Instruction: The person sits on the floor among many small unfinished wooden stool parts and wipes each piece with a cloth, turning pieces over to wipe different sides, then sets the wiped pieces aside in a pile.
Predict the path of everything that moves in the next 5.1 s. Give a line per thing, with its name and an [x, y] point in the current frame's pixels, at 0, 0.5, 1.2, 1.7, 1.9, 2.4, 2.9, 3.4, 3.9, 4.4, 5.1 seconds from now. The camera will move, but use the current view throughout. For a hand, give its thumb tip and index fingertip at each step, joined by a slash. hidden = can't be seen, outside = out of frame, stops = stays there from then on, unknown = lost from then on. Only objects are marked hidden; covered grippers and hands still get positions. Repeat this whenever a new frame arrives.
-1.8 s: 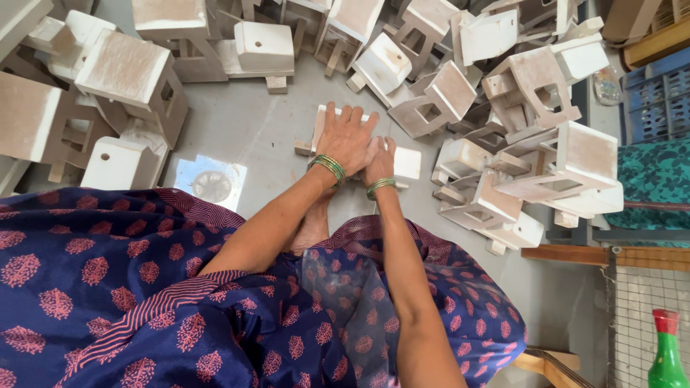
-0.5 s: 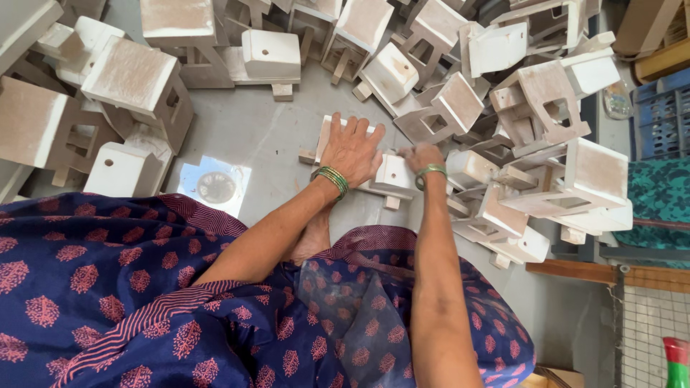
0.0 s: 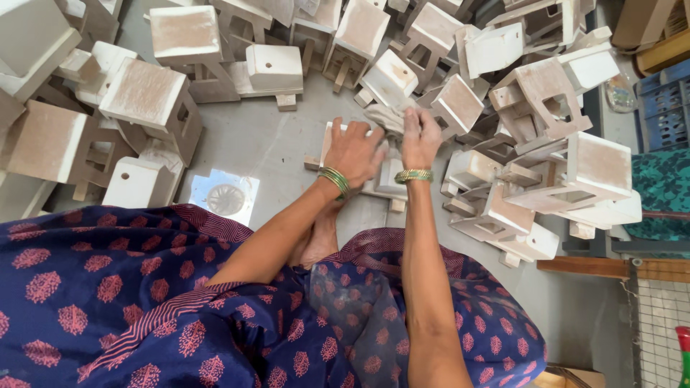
white and brown wooden toy vehicle body: [367, 167] [370, 172] [372, 172] [363, 151] [363, 150] [363, 153] [362, 152] [358, 151] stops
crumpled off-white cloth: [388, 119] [346, 133] [350, 112] [339, 125] [320, 119] [331, 142] [331, 136] [321, 118] [299, 164] [339, 122] [323, 116]
left hand: [380, 149]/[376, 135] [343, 100]/[341, 112] [342, 87]/[336, 76] [351, 134]/[328, 114] [333, 118]/[326, 108] [349, 127]/[351, 140] [349, 135]/[351, 132] [336, 123]/[332, 100] [319, 147]/[315, 156] [339, 129]/[353, 115] [328, 124]/[334, 109]
right hand: [410, 110]/[408, 115] [335, 182]/[327, 161] [336, 166]/[373, 138] [343, 193]/[355, 133] [333, 184]/[359, 147] [330, 174]/[360, 149] [330, 171]/[358, 148] [328, 172]/[356, 148] stops

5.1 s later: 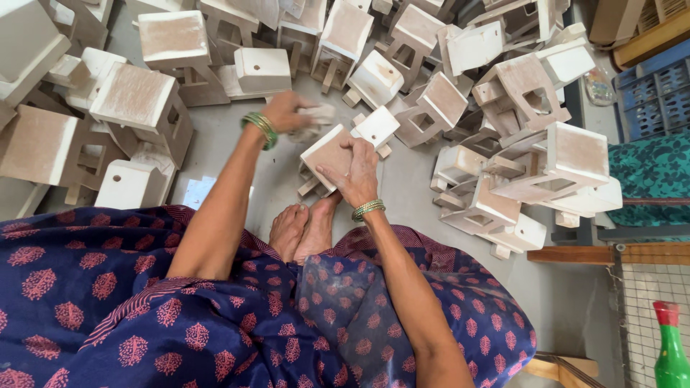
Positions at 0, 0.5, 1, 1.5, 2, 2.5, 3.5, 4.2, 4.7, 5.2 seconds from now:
white and brown wooden toy vehicle body: [347, 148] [349, 148] [347, 146] [337, 128] stops
crumpled off-white cloth: [315, 119] [317, 132] [385, 162] [357, 159] [366, 172] [348, 174] [346, 185] [331, 197] [342, 195] [357, 158]
left hand: [319, 126]/[325, 112] [330, 123]/[316, 116] [364, 142]/[362, 131] [342, 122]/[336, 119] [338, 121]/[332, 120] [340, 125]/[334, 123] [343, 123]/[336, 119] stops
right hand: [318, 169]/[346, 144] [340, 158]/[355, 135] [386, 152]/[398, 146] [359, 155]/[363, 146] [364, 171]/[369, 163] [343, 159]/[349, 150] [347, 173]/[342, 162] [328, 184]/[335, 176] [347, 180]/[355, 174] [360, 164]/[365, 151]

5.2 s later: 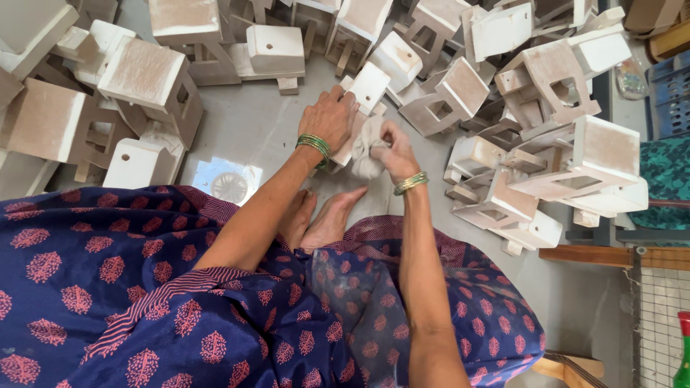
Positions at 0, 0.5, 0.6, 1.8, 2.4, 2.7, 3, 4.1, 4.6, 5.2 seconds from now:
white and brown wooden toy vehicle body: [350, 115] [355, 116] [356, 117] [361, 122] [342, 139] [334, 142] stops
crumpled off-white cloth: [368, 145] [349, 101] [351, 108] [384, 113] [372, 138] [387, 134] [389, 146] [401, 179] [388, 182] [383, 182]
left hand: [356, 107]/[349, 105] [338, 73]/[353, 94] [339, 75]/[354, 99] [333, 87]/[347, 104] [370, 112]/[360, 110] [371, 114]/[372, 114] [367, 118]/[369, 118] [357, 109]/[359, 107] stops
right hand: [370, 152]/[376, 139] [354, 130]/[346, 107] [350, 144]/[340, 124] [355, 150]/[376, 124] [374, 167]/[376, 157] [383, 142]/[389, 117] [373, 173]/[365, 149] [398, 171]/[407, 161] [390, 171]/[389, 161] [380, 166]/[381, 152]

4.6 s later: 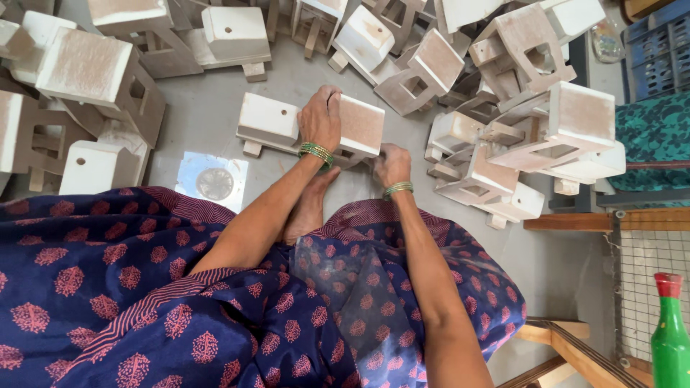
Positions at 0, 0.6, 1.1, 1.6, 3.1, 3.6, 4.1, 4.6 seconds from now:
crumpled off-white cloth: [374, 165] [369, 166] [362, 175] [358, 176] [356, 169] [355, 170] [357, 172] hidden
right hand: [375, 154]/[373, 144] [364, 150]/[365, 135] [361, 149]/[361, 138] [366, 155]/[358, 156] [372, 144]/[356, 146] [363, 148]/[348, 148] [367, 144]/[362, 136] [378, 125]/[374, 122]

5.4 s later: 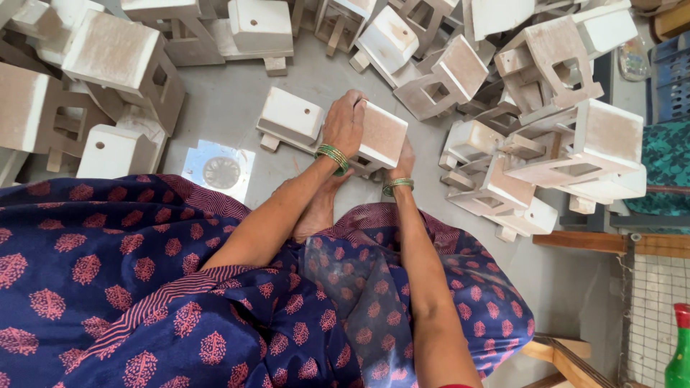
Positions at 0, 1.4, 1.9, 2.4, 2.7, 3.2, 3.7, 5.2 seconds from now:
crumpled off-white cloth: hidden hidden hidden [423, 165] [389, 110] [382, 103] [376, 116] [338, 135]
left hand: [362, 101]/[364, 98] [361, 101]/[363, 98] [361, 101]/[362, 98] [363, 93]/[364, 91] [365, 88]/[365, 85] [296, 86]/[284, 73] [300, 87]/[284, 87] [340, 102]/[333, 94]
right hand: [391, 134]/[392, 127] [364, 151]/[362, 136] [369, 155]/[366, 137] [429, 141]/[427, 135] [383, 128]/[390, 112] [372, 117]/[387, 97] [342, 120]/[344, 97] [376, 109]/[387, 100]

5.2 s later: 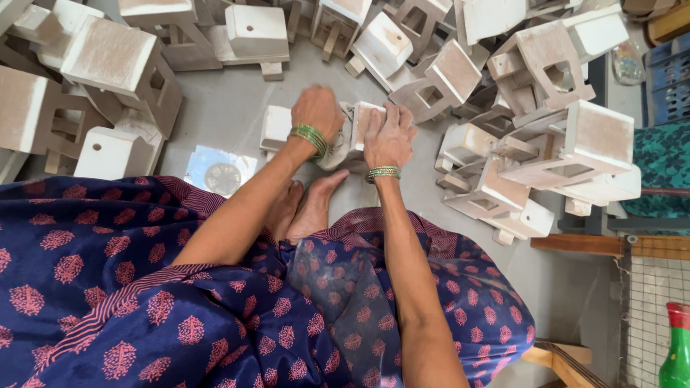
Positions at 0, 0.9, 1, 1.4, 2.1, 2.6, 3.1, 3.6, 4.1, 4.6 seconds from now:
crumpled off-white cloth: [337, 140] [339, 155] [341, 154] [337, 129] hidden hidden hidden [344, 138] hidden hidden
left hand: [339, 107]/[332, 99] [350, 117]/[337, 122] [361, 116]/[354, 132] [360, 141]/[361, 138] [377, 139]/[359, 147] [371, 142]/[368, 139] [338, 159]/[340, 150] [327, 156]/[335, 147] [328, 158]/[336, 143] [333, 153]/[335, 146]

